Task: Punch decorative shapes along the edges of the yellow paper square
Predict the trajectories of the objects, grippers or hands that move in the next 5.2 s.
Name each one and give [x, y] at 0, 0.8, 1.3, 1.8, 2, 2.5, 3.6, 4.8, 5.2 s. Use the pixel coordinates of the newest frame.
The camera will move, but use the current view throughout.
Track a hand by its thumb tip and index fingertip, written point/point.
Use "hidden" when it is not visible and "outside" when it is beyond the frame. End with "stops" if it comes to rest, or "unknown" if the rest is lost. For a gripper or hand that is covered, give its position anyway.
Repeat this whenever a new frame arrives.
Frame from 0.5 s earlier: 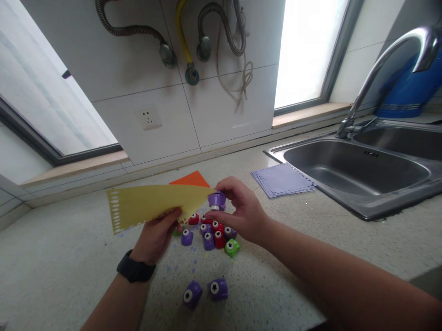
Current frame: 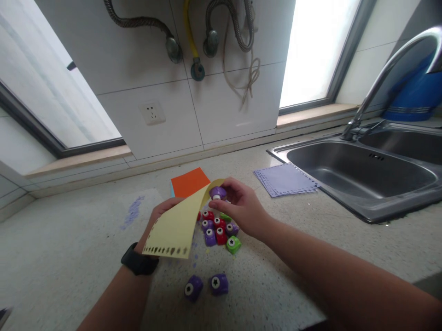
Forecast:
yellow paper square: [178, 225] [184, 186] [184, 186] [184, 187] [183, 187] [182, 185] [183, 184] [183, 182] [181, 181]
purple craft punch: [218, 194] [210, 202] [203, 212] stops
left hand: [188, 213]/[188, 204] [186, 205]/[189, 208] [188, 203]/[192, 218] [189, 203]/[192, 220] [189, 203]/[193, 220] [189, 203]/[193, 219] [190, 202]/[193, 220] [190, 205]/[194, 222] [188, 205]/[192, 219]
right hand: [208, 205]/[215, 193] [206, 201]/[206, 203] [200, 210]/[202, 214] [198, 215]/[202, 220] [196, 214]/[202, 219] [196, 213]/[201, 217] [196, 214]/[201, 218] [195, 217]/[198, 223] [195, 216]/[200, 218]

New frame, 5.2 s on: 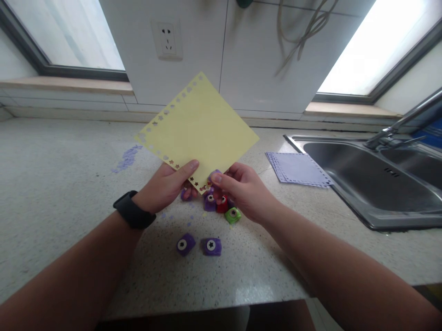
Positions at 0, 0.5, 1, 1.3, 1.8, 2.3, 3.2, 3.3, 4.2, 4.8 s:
yellow paper square: [198, 131] [191, 131] [189, 134] [194, 137] [195, 139] [193, 135] [165, 122] [166, 121] [173, 124] [181, 127]
purple craft punch: [215, 177] [229, 160] [219, 173] [219, 179] [215, 184] stops
purple craft punch: [186, 195] [186, 195] [186, 195] [186, 195] [186, 195] [186, 195] [186, 195] [186, 195] [186, 214] [227, 154]
purple craft punch: hidden [205, 192] [205, 192] [205, 192] [205, 192] [205, 192] [196, 202] stops
left hand: [200, 162]/[199, 179] [192, 156]/[194, 169] [192, 155]/[195, 161] [193, 155]/[196, 157] [192, 156]/[199, 155] [189, 154]/[194, 154] [171, 140]/[174, 149] [171, 140]/[175, 150] [176, 143]/[179, 152] [184, 147]/[188, 154]
right hand: [209, 176]/[211, 180] [229, 154]/[227, 161] [218, 174]/[220, 171] [218, 177]/[219, 179] [215, 180]/[212, 187] [226, 170]/[221, 170] [199, 214]/[189, 208] [198, 209]/[186, 202] [180, 224]/[176, 214] [234, 148]/[231, 142]

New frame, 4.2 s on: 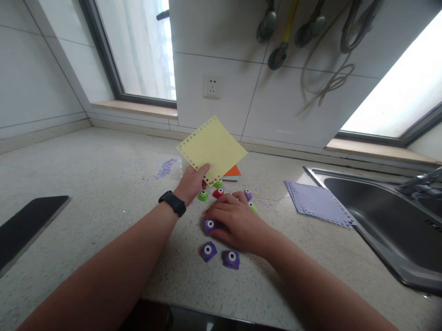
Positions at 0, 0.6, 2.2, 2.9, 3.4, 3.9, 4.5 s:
yellow paper square: [212, 150] [218, 153] [207, 163] [209, 164] [226, 159] [230, 162] [231, 163]
purple craft punch: [210, 225] [251, 179] [268, 194] [263, 191] [249, 185] [238, 193] [238, 195]
left hand: [212, 164]/[212, 171] [219, 169]/[219, 174] [217, 176]/[210, 193] [219, 177]/[211, 192] [227, 176]/[226, 174] [231, 179]/[232, 178] [232, 180]/[234, 181]
right hand: [209, 231]/[205, 222] [260, 176]/[257, 170] [260, 202]/[290, 190] [259, 199]/[278, 187] [252, 183]/[249, 185] [241, 190]/[238, 193] [240, 192]/[234, 194]

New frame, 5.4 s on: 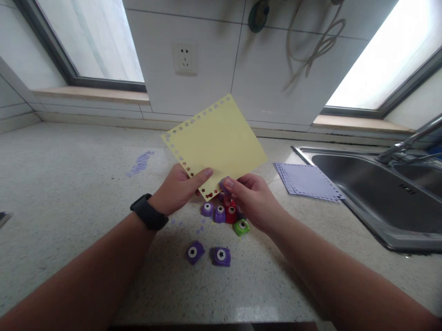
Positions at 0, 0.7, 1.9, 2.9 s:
yellow paper square: [215, 147] [213, 146] [201, 144] [213, 152]
purple craft punch: [226, 185] [225, 185] [240, 168] hidden
left hand: [214, 170]/[215, 176] [215, 171]/[219, 170] [204, 163]/[207, 156] [200, 166]/[208, 160]
right hand: [223, 181]/[219, 187] [222, 181]/[219, 187] [240, 164]/[235, 166] [234, 179]/[229, 187]

